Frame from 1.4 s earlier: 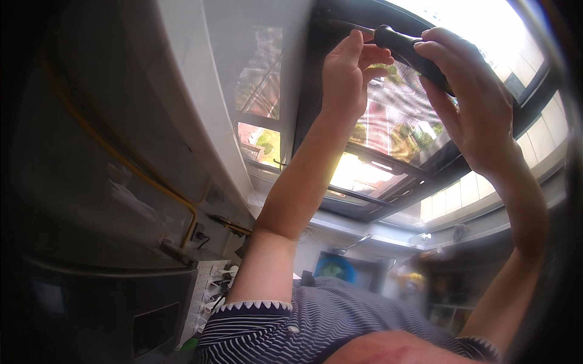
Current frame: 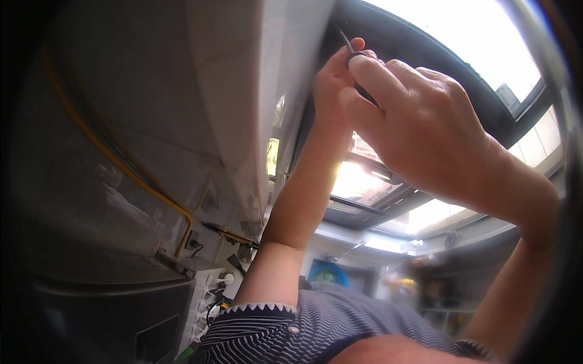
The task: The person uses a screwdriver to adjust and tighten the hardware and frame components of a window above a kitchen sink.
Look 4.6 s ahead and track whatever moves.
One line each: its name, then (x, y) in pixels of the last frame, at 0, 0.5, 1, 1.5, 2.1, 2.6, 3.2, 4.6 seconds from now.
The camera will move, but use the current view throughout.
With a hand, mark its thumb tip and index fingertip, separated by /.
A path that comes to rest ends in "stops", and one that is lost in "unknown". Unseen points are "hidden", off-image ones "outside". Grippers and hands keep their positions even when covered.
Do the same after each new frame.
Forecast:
black and yellow screwdriver: (359, 66) (364, 55) (420, 161) (406, 277) (399, 291) (392, 299) (391, 290) (375, 323)
dark-framed glass window sash: (357, 182) (357, 182) (357, 182) (357, 182) (357, 182) (357, 182) (357, 182) (393, 192)
left hand: (351, 61)/(363, 56) (352, 46)/(362, 39) (387, 133)/(396, 138) (368, 186)/(367, 192) (350, 188)/(350, 192) (338, 196)/(340, 199) (357, 175)/(363, 179) (399, 201)/(396, 202)
right hand: (368, 106)/(373, 104) (358, 71)/(364, 55) (432, 192)/(443, 184) (419, 268)/(418, 270) (411, 286)/(411, 289) (404, 295)/(403, 296) (402, 288)/(401, 290) (386, 323)/(384, 325)

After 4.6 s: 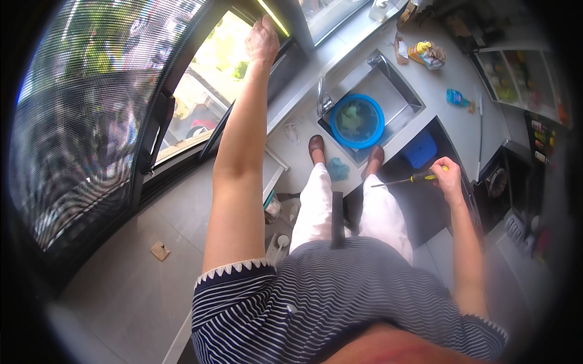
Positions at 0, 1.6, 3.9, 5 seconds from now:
black and yellow screwdriver: (419, 177) (422, 165) (440, 157) (452, 139)
black-framed sliding mesh screen: (105, 105) (207, 90) (186, 135) (242, 110)
dark-framed glass window sash: (208, 82) (154, 105) stops
left hand: (266, 22)/(269, 24) (258, 113)/(249, 99) (256, 123)/(255, 110) (334, 212)/(330, 209)
right hand: (433, 166)/(433, 170) (434, 154)/(435, 157) (451, 155)/(449, 158) (455, 150)/(452, 144)

